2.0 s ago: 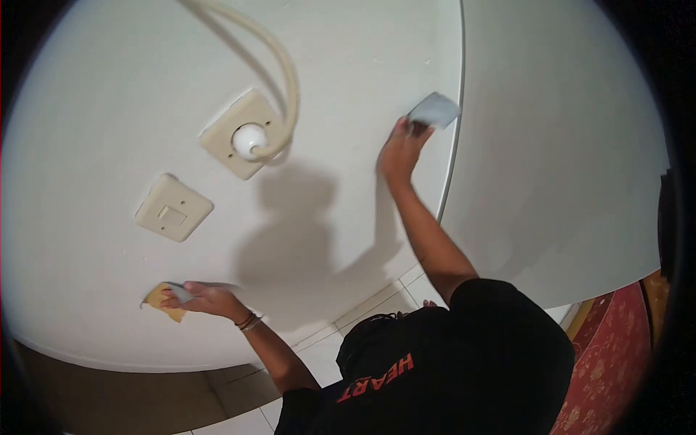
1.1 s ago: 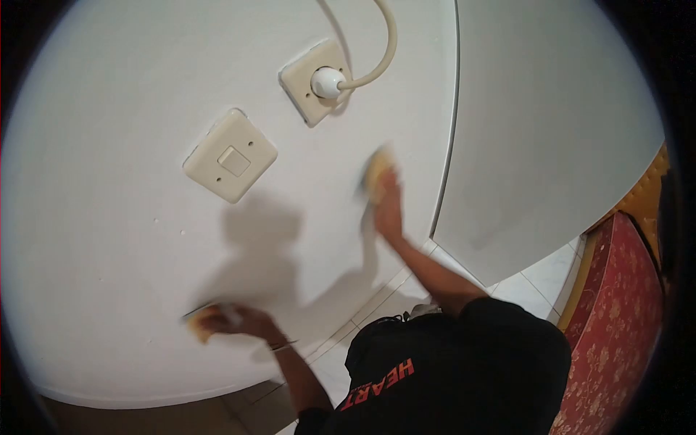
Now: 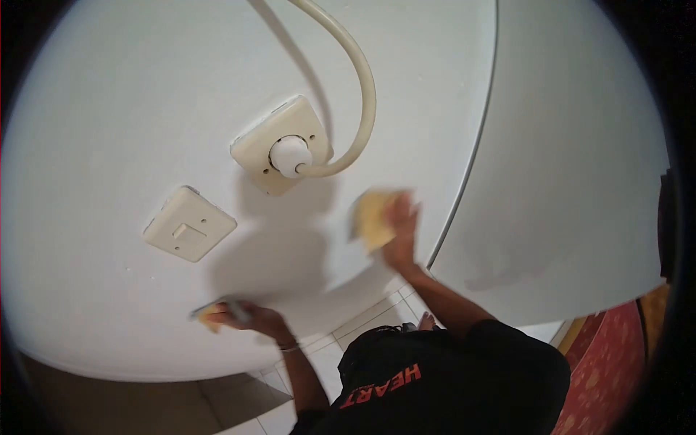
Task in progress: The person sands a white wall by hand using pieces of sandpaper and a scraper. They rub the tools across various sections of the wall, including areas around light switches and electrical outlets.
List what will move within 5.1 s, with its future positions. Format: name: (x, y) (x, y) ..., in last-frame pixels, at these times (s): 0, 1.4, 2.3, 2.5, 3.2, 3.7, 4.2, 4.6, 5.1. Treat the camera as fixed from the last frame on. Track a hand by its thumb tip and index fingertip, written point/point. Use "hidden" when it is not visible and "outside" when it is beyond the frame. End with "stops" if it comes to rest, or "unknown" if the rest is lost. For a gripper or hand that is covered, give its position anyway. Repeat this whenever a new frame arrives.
torn yellow and grey sandpaper: (212, 314) (231, 387) (167, 375) (254, 323) (185, 361) (211, 342) (211, 354) (168, 380) (211, 348)
rectangular yellow and grey sandpaper: (375, 217) (331, 329) (454, 169) (341, 258) (444, 176) (291, 279) (312, 286) (414, 188) (463, 147)
left hand: (238, 301)/(207, 314) (248, 379)/(215, 389) (180, 361)/(167, 370) (274, 317)/(235, 331) (202, 349)/(178, 358) (233, 340)/(200, 351) (224, 351)/(195, 364) (184, 369)/(180, 368) (228, 334)/(207, 346)
right hand: (387, 220)/(392, 197) (341, 334)/(340, 311) (428, 193)/(452, 179) (351, 261)/(352, 236) (438, 192)/(454, 169) (314, 287)/(297, 272) (304, 302)/(325, 272) (374, 222)/(410, 196) (436, 174)/(456, 158)

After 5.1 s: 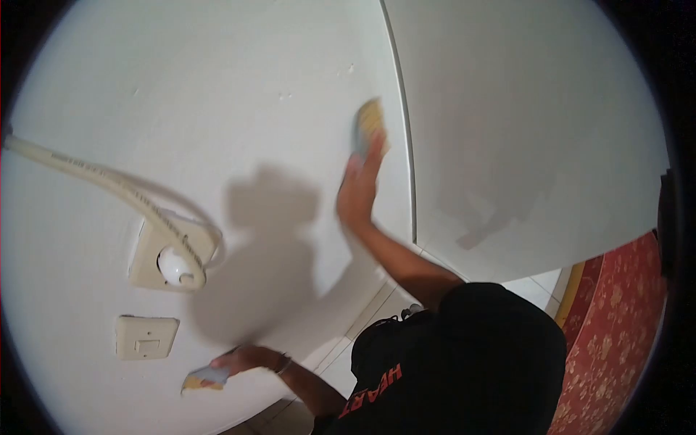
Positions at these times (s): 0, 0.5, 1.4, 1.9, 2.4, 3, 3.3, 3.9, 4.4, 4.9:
torn yellow and grey sandpaper: (204, 378) (171, 395) (206, 404) (232, 374) (249, 355) (252, 314) (226, 366) (186, 387) (169, 413) (176, 392)
rectangular yellow and grey sandpaper: (369, 127) (367, 57) (271, 295) (280, 320) (309, 288) (381, 189) (432, 124) (365, 152) (322, 171) (377, 148)
left hand: (211, 364)/(203, 377) (177, 375)/(172, 392) (217, 394)/(205, 404) (250, 363)/(228, 380) (271, 335)/(246, 357) (276, 294)/(245, 322) (244, 341)/(237, 348) (205, 371)/(187, 385) (178, 399)/(170, 413) (192, 378)/(179, 392)
right hand: (347, 166)/(365, 141) (335, 99)/(371, 65) (274, 312)/(264, 298) (283, 323)/(272, 307) (312, 301)/(304, 281) (379, 199)/(381, 182) (412, 139)/(411, 135) (334, 185)/(348, 177) (307, 211)/(328, 174) (363, 174)/(374, 158)

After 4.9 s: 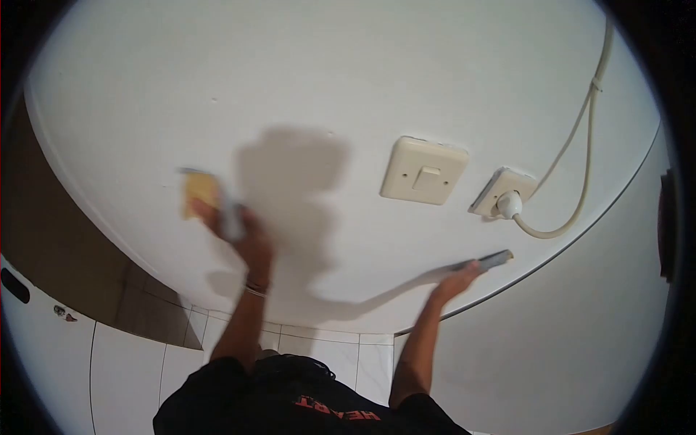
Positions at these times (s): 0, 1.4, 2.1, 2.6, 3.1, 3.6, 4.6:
torn yellow and grey sandpaper: (207, 198) (71, 174) hidden hidden hidden (93, 5) (118, 86)
rectangular yellow and grey sandpaper: (493, 261) (257, 34) hidden hidden hidden outside outside
left hand: (239, 211)/(205, 201) (83, 177)/(76, 177) unknown
right hand: (477, 263)/(481, 263) (234, 77)/(264, 30) unknown

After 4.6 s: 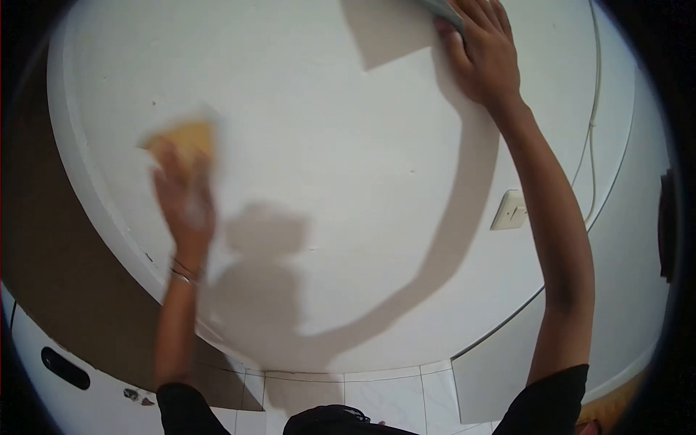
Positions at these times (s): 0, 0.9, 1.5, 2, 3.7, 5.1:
torn yellow and grey sandpaper: (185, 147) (273, 221) (124, 162) (125, 159) hidden (278, 232)
rectangular yellow and grey sandpaper: (440, 10) (419, 3) (265, 90) (230, 76) hidden outside
left hand: (200, 172)/(184, 144) (260, 240)/(273, 222) (137, 184)/(131, 160) (143, 183)/(127, 160) unknown
right hand: (447, 17)/outside (441, 24)/outside (280, 114)/(246, 57) (245, 81)/(213, 50) unknown

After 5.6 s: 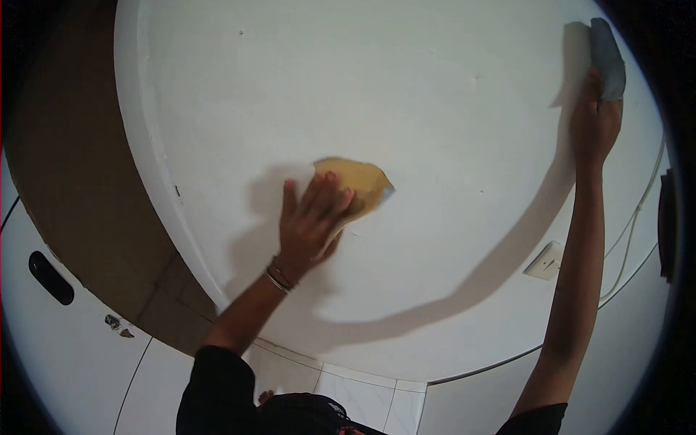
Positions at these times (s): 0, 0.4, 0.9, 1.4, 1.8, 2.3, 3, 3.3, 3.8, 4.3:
torn yellow and grey sandpaper: (352, 188) (286, 144) (255, 116) (212, 76) (237, 90) (244, 86) (214, 158) (220, 155) (228, 97) (198, 45)
left hand: (333, 214)/(347, 190) (300, 181)/(271, 147) (267, 159)/(249, 136) (245, 88)/(208, 80) (256, 119)/(220, 97) (259, 119)/(237, 90) (231, 172)/(222, 164) (241, 162)/(221, 143) (237, 121)/(212, 98) (211, 70)/(186, 58)

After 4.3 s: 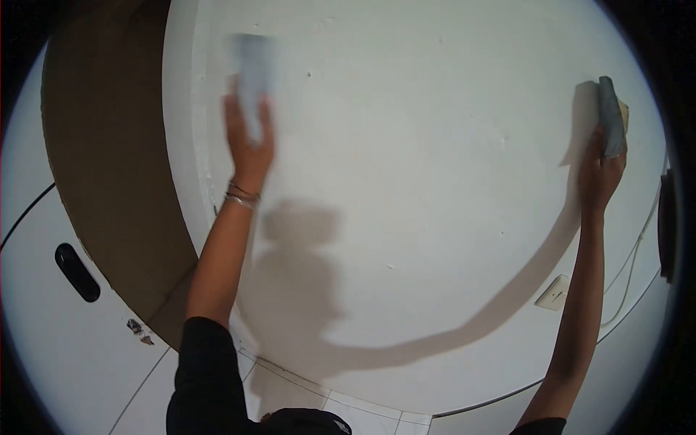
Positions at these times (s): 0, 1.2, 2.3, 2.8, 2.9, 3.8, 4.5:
torn yellow and grey sandpaper: (253, 78) (204, 91) (603, 162) outside outside outside outside
rectangular yellow and grey sandpaper: (612, 117) (336, 99) (643, 201) (639, 191) (636, 170) (551, 72) (641, 173)
left hand: (266, 106)/(240, 89) (234, 97)/(219, 99) (579, 169)/(609, 164) outside outside (371, 13)/outside (403, 9)/outside
right hand: (601, 125)/(611, 115) (355, 119)/(332, 93) (632, 205)/(636, 204) (629, 199)/(645, 194) (622, 164)/(629, 155) (552, 111)/(551, 78) (621, 166)/(629, 165)

